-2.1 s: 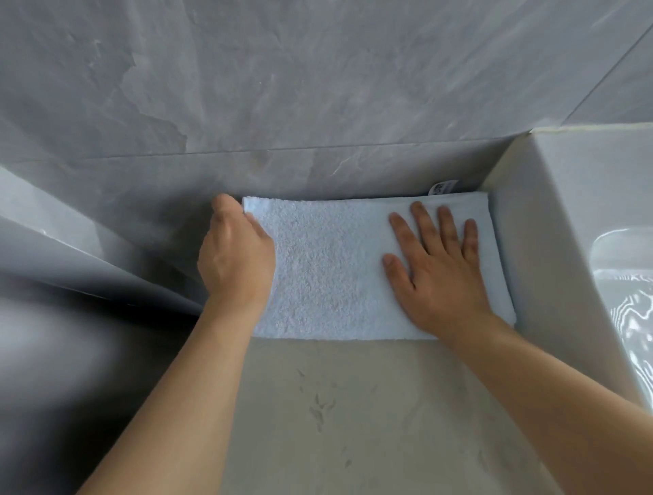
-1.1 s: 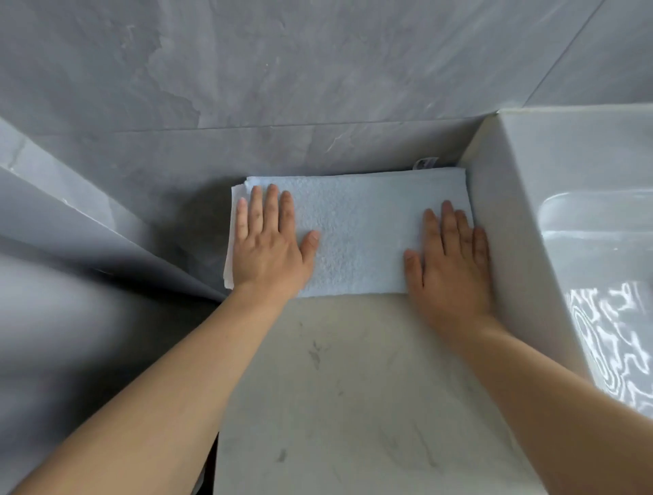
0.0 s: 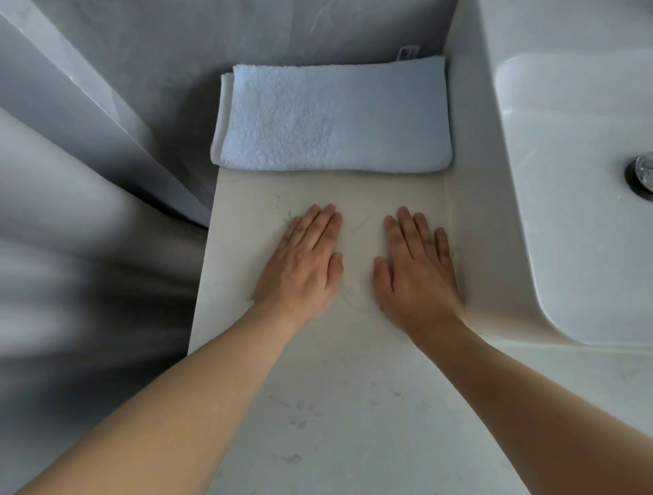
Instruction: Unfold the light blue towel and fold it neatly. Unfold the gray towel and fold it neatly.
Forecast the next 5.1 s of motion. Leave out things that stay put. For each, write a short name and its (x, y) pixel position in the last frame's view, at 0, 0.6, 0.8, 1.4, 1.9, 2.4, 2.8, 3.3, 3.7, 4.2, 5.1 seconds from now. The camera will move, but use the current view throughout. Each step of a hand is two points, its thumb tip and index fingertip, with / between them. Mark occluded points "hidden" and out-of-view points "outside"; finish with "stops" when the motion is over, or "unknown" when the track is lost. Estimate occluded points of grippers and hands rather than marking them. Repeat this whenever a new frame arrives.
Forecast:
gray towel with striped ends: hidden outside outside outside outside outside outside outside (525, 381) (313, 391) (326, 358)
left hand: (336, 252)/(333, 217) (511, 404)/(510, 357) outside outside outside unknown
right hand: (384, 258)/(393, 217) (594, 461)/(583, 399) outside outside outside outside outside outside (616, 442)/(610, 455) outside/(310, 456) (417, 391)/(411, 340)

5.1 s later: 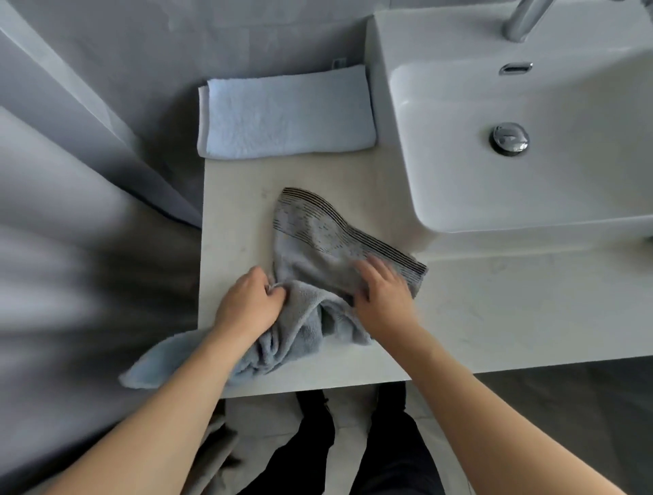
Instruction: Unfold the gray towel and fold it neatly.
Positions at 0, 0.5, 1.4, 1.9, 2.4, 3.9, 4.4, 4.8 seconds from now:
gray towel with striped ends: (301, 291) (300, 296) (266, 149) (274, 151) (289, 148) (269, 153) (240, 176) (253, 234)
left hand: (278, 286)/(267, 292) (284, 261)/(283, 257) (226, 123)/(210, 123) (216, 131)/(212, 113) (277, 116)/(268, 95) (228, 197)/(226, 172) (261, 254)/(238, 261) (294, 316)/(304, 304)
right hand: (360, 291)/(355, 262) (365, 277)/(367, 283) (347, 96)/(356, 68) (345, 113)/(348, 92) (347, 116)/(350, 95) (310, 192)/(309, 185) (313, 190)/(312, 185) (318, 185)/(311, 177)

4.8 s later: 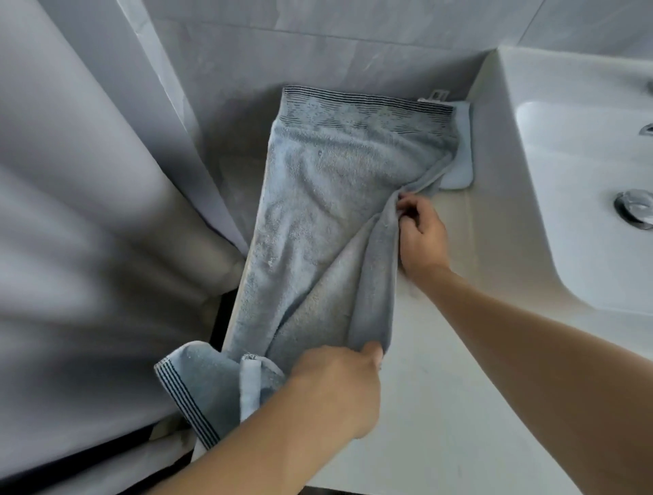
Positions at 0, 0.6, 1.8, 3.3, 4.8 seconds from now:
gray towel with striped ends: (321, 255) (358, 273) (391, 238) (374, 282) (364, 314)
left hand: (354, 377)/(368, 362) (350, 245)/(334, 215) (469, 108)/(458, 110) (364, 245)/(360, 212) (320, 368)/(316, 315)
right hand: (404, 215)/(397, 204) (452, 242)/(446, 218) (432, 223)/(437, 206) (433, 354)/(432, 311) (404, 383)/(414, 332)

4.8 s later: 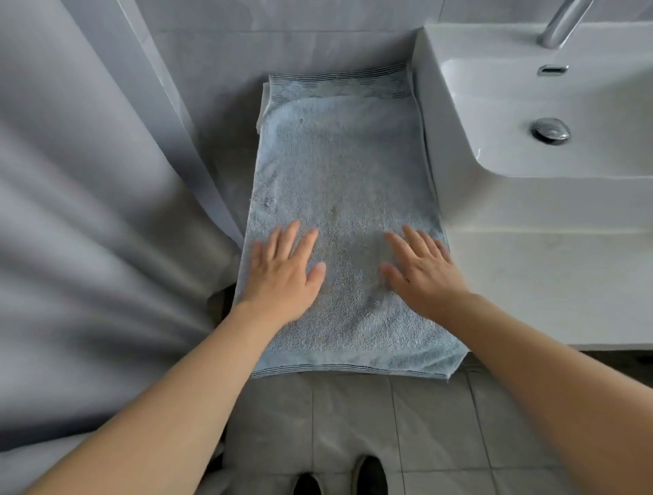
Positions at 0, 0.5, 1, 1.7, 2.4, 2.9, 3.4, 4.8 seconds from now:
gray towel with striped ends: (347, 219) (347, 214) (347, 218) (365, 160) (344, 127) stops
left hand: (318, 263)/(311, 230) (322, 269)/(311, 237) (254, 358)/(256, 359) (227, 269)/(241, 241) (251, 92)/(254, 117) (266, 78)/(270, 86) (272, 91)/(274, 96) (280, 102)/(275, 115)
right hand: (383, 263)/(387, 232) (388, 269)/(390, 235) (432, 329)/(465, 347) (510, 270)/(500, 252) (454, 75)/(451, 81) (414, 65)/(413, 64) (417, 64)/(418, 72) (333, 98)/(333, 88)

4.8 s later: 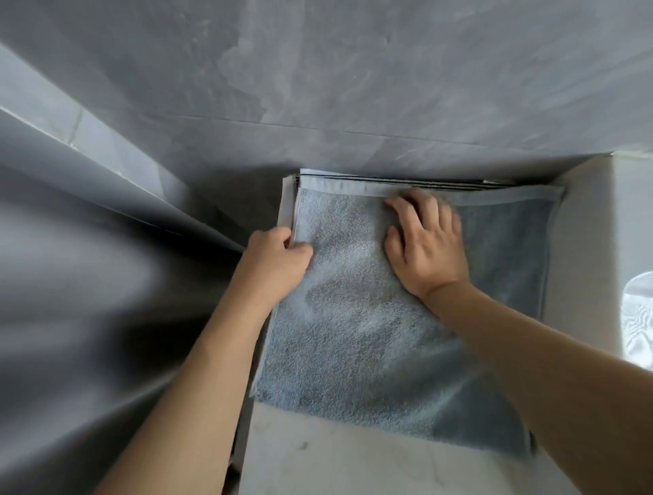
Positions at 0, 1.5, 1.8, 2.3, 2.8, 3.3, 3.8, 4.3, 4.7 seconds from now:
left hand: (305, 242)/(295, 260) (296, 243)/(291, 261) (293, 250)/(287, 270) (290, 257)/(276, 264) (304, 291)/(288, 298) (293, 297)/(280, 310) (288, 315)/(268, 297) (352, 371)/(347, 318) (350, 368)/(345, 315)
right hand: (393, 229)/(396, 202) (407, 184)/(408, 178) (404, 183)/(409, 181) (323, 217)/(320, 191) (326, 218)/(322, 182) (326, 217)/(321, 181) (325, 217)/(320, 182) (327, 218)/(321, 184) (354, 228)/(353, 188)

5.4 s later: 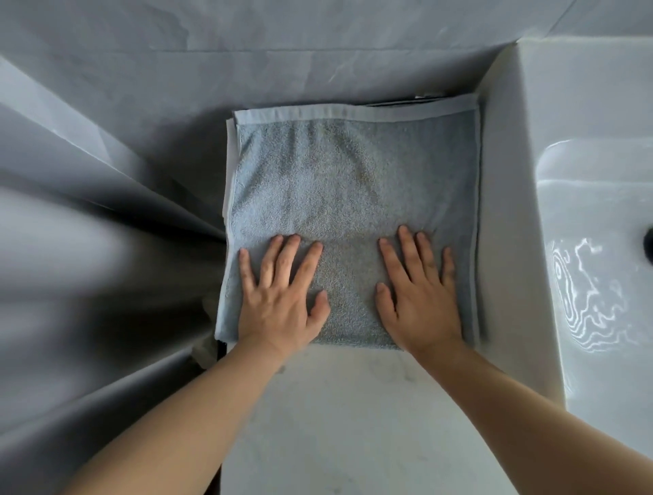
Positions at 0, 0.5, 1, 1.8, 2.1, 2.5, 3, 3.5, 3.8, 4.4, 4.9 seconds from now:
gray towel with striped ends: (354, 225) (355, 231) (359, 210) (361, 165) (361, 164) (366, 167) (359, 164) stops
left hand: (319, 293)/(312, 246) (296, 357)/(306, 306) (240, 283)/(239, 278) (241, 125)/(238, 134) (242, 114)/(235, 126) (271, 117)/(247, 128) (265, 168)/(267, 178) (241, 164)/(220, 155) (363, 162)/(363, 129) (303, 155)/(277, 111) (312, 176)/(276, 131)
right hand: (383, 284)/(388, 241) (395, 366)/(386, 308) (464, 276)/(462, 269) (473, 101)/(467, 82) (374, 178)/(390, 150) (386, 168)/(403, 122) (387, 168)/(404, 124) (388, 166)/(405, 125) (400, 156)/(404, 120) (400, 158)/(409, 120) (396, 163)/(407, 122)

